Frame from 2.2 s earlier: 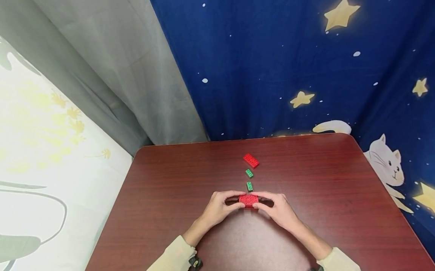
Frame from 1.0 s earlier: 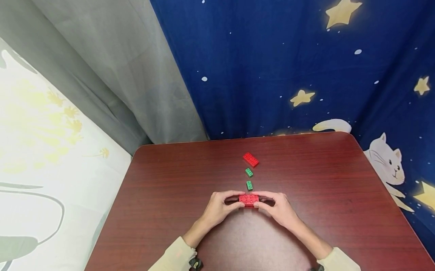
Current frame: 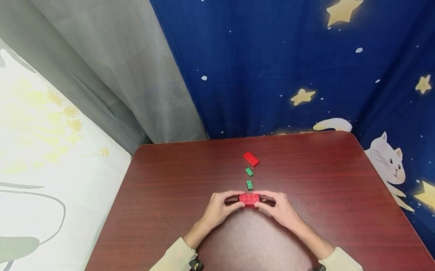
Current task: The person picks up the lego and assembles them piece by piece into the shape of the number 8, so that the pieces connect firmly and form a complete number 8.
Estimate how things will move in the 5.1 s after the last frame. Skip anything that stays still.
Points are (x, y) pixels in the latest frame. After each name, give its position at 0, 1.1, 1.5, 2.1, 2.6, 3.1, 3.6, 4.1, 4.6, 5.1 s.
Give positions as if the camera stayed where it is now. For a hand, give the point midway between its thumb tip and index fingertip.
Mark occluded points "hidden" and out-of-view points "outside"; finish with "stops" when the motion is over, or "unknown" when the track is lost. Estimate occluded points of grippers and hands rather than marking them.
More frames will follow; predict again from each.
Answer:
left hand: (241, 199) (242, 200) (241, 191) (241, 170) (246, 169) (247, 170) (247, 171) (246, 171) (244, 172) (242, 178)

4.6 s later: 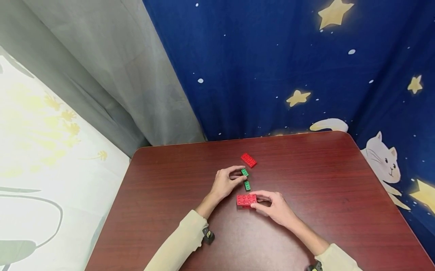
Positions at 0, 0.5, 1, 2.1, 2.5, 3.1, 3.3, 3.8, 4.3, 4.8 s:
small green lego brick: (245, 172) (243, 178) (239, 189) (238, 197) stops
left hand: (242, 173) (240, 180) (236, 191) (236, 199) stops

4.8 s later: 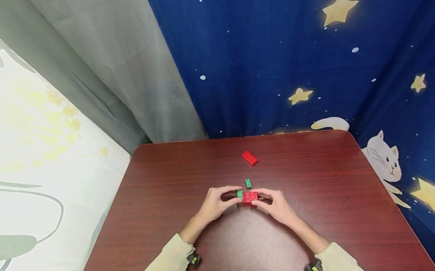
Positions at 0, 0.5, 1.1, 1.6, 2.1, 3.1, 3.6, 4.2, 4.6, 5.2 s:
right hand: (247, 198) (248, 198) (248, 198) (247, 199) (247, 198) (246, 183) (244, 183) (244, 183) (246, 180) (250, 186)

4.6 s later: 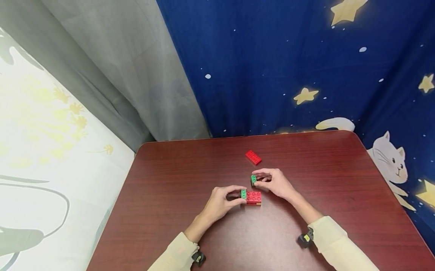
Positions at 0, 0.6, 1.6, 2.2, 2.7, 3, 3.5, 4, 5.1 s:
small green lego brick: (254, 179) (258, 184) (260, 194) stops
right hand: (250, 179) (253, 185) (254, 196) stops

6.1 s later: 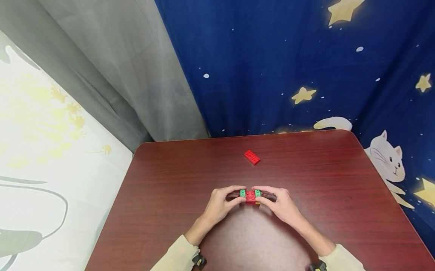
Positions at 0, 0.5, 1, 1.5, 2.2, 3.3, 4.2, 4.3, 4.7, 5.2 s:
long red lego brick: (252, 157) (252, 157) (252, 157) (252, 157) (252, 157) (253, 158) (253, 164) (254, 166) (252, 177) (251, 188)
left hand: (242, 195) (242, 196) (242, 195) (242, 189) (242, 156) (248, 155) (245, 161) (245, 163) (243, 175) (241, 188)

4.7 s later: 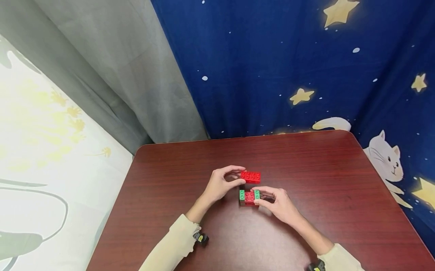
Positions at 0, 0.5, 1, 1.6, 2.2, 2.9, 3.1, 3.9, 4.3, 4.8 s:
long red lego brick: (251, 178) (250, 189) (249, 192) stops
left hand: (242, 176) (240, 188) (240, 192) stops

